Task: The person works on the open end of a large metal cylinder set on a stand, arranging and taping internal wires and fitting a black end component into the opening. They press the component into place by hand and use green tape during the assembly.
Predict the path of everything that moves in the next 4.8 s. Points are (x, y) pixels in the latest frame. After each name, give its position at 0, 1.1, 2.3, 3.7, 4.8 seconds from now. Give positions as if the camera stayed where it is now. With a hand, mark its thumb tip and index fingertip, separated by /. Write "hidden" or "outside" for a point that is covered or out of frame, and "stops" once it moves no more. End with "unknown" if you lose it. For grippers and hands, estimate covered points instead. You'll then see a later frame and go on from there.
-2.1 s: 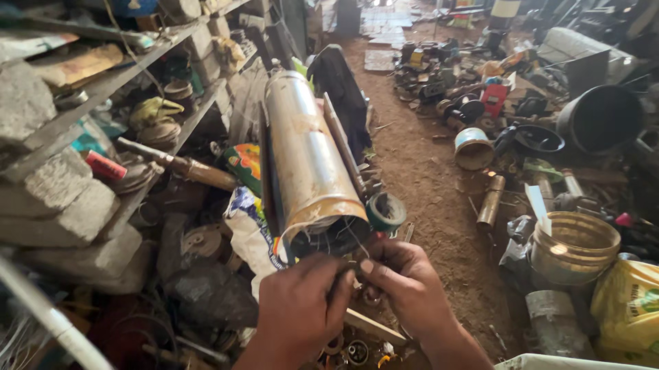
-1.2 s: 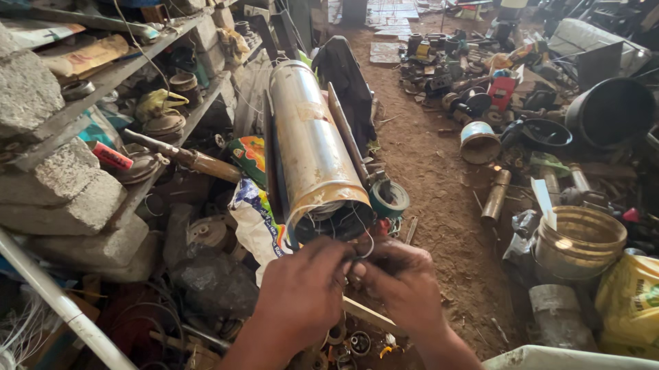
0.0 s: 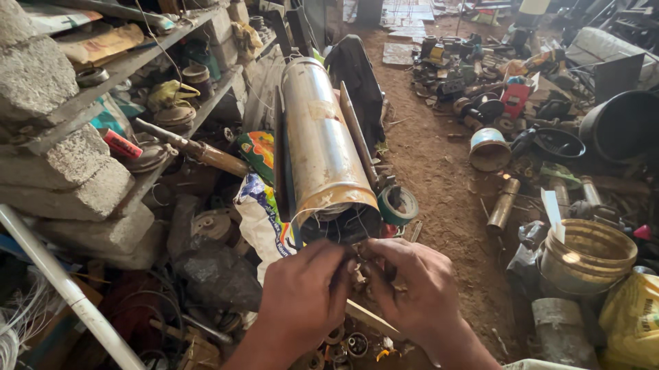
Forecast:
wire leads with black taped joint: (352, 252) (332, 247) (330, 261) (330, 249) (338, 237)
left hand: (349, 266)/(347, 258) (332, 272)/(330, 249) (323, 288)/(329, 266) (331, 242)/(319, 238) (334, 227)/(321, 229)
right hand: (369, 267)/(375, 244) (354, 273)/(353, 252) (361, 264)/(365, 256) (418, 273)/(419, 251) (443, 279)/(441, 255)

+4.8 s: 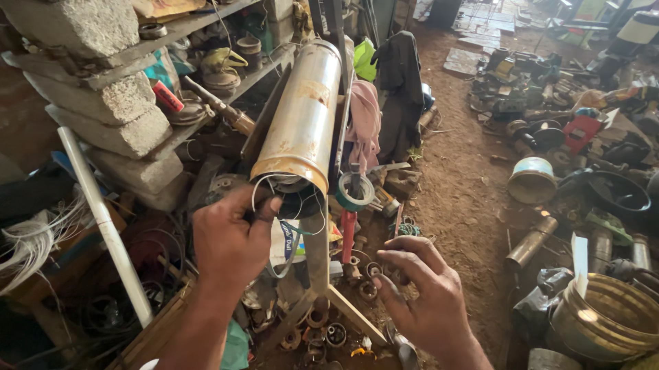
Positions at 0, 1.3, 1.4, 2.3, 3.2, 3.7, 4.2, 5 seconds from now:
green tape roll: (354, 191) (382, 160) (393, 191) (242, 324) (172, 320) (130, 302) (145, 280) (131, 291)
left hand: (278, 198)/(268, 198) (273, 277)/(270, 257) (303, 296)/(310, 274) (220, 338)/(232, 317) (179, 311)/(191, 290) (146, 298)/(159, 283) (154, 276)/(160, 255) (155, 295)/(160, 275)
right hand: (378, 279)/(383, 255) (385, 193)/(393, 178) (400, 226)/(404, 219) (247, 358)/(272, 305) (212, 339)/(206, 319) (159, 327)/(152, 313) (189, 308)/(177, 292) (173, 308)/(155, 292)

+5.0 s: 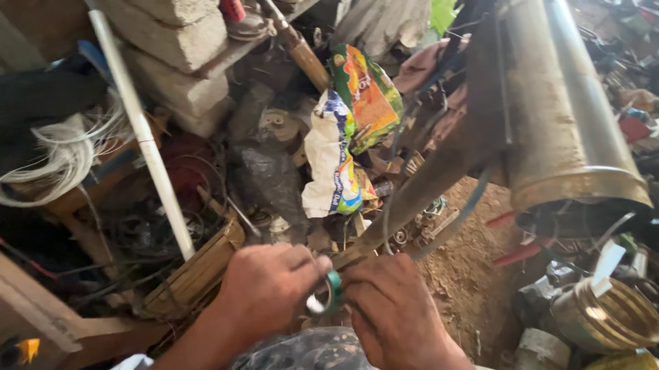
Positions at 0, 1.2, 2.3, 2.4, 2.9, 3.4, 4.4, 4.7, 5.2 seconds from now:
green tape roll: (324, 293) (332, 217) (84, 295) (12, 337) outside hidden hidden hidden hidden
strip of green tape: hidden hidden hidden hidden hidden hidden (585, 354) (616, 312) (658, 313)
wire leads with black taped joint: (602, 238) (602, 238) (602, 238) (602, 238) (602, 238) (602, 238) (601, 268) (617, 290) (607, 273)
left hand: (315, 285)/(321, 263) (315, 201)/(329, 175) (89, 285)/(70, 315) (24, 324)/outside (118, 277)/(96, 282) (368, 302)/(367, 294) (563, 282)/(601, 254) (573, 286)/(605, 266) (575, 273)/(591, 262)
right hand: (352, 310)/(344, 294) (331, 252)/(328, 219) (332, 279)/(334, 264) (341, 276)/(345, 267) (363, 294)/(363, 282) (396, 315)/(408, 325) (590, 369)/(619, 365) (621, 331)/(643, 325) (634, 307)/(644, 296)

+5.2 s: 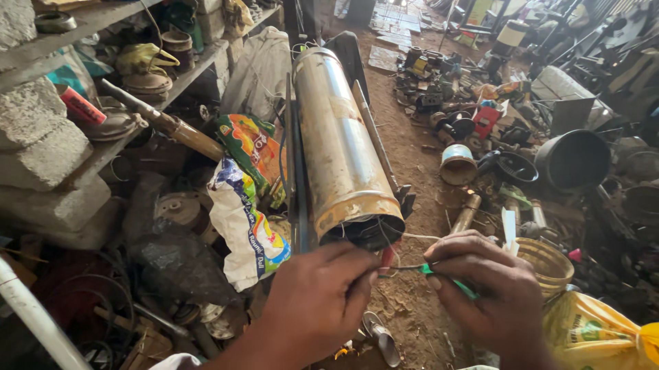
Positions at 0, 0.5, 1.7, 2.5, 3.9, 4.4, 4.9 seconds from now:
strip of green tape: (451, 282) hidden (383, 266) (386, 287) hidden hidden (310, 268)
wire leads with black taped joint: (396, 268) (391, 259) (392, 266) (392, 278) hidden (315, 248) (325, 261)
left hand: (372, 279)/(378, 265) (373, 270)/(381, 257) (381, 272)/(389, 253) (372, 282)/(379, 264) (312, 261)/(319, 242) (308, 263)/(322, 237) (302, 267)/(311, 241)
right hand: (438, 282)/(438, 272) (369, 318)/(374, 315) (388, 276)/(388, 266) (377, 297)/(379, 282) (345, 285)/(344, 269) (369, 281)/(364, 288) (375, 287)/(380, 286)

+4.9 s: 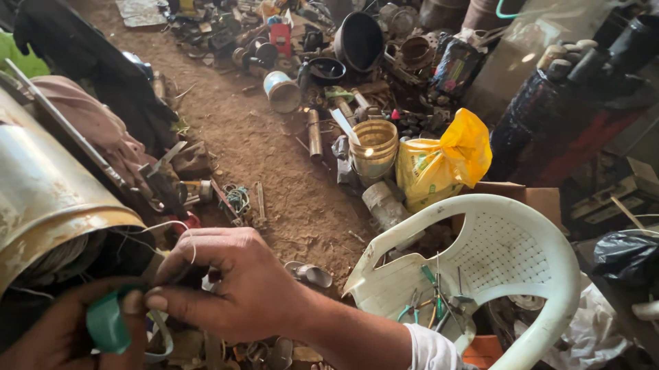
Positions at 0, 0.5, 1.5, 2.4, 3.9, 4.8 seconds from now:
strip of green tape: (108, 321) (120, 278) (191, 292) (130, 334) hidden (185, 303)
wire leads with black taped joint: (147, 288) (137, 285) (184, 271) (147, 291) (164, 275) (184, 271)
left hand: (132, 310)/(125, 276) (137, 316)/(130, 295) (157, 296)/(150, 281) (124, 321)/(127, 285) (139, 300)/(138, 293) (147, 323)/(134, 299)
right hand: (154, 303)/(169, 293) (152, 326)/(162, 306) (198, 287)/(195, 272) (152, 311)/(158, 295) (186, 278)/(186, 270) (213, 263)/(208, 260)

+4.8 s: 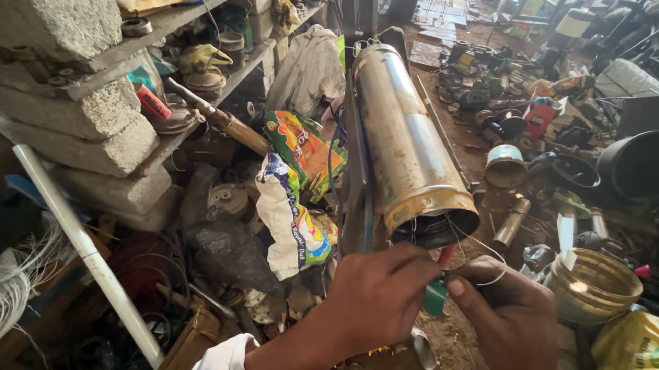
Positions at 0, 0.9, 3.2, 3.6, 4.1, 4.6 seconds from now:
strip of green tape: (435, 296) (436, 276) (455, 244) (425, 245) hidden hidden
wire leads with black taped joint: (449, 274) (434, 276) hidden (432, 259) (384, 225) (389, 255)
left hand: (422, 290)/(435, 271) (427, 283)/(433, 270) (437, 254)/(432, 241) (418, 262)/(414, 246) (367, 257)/(373, 250) (346, 255)/(349, 246)

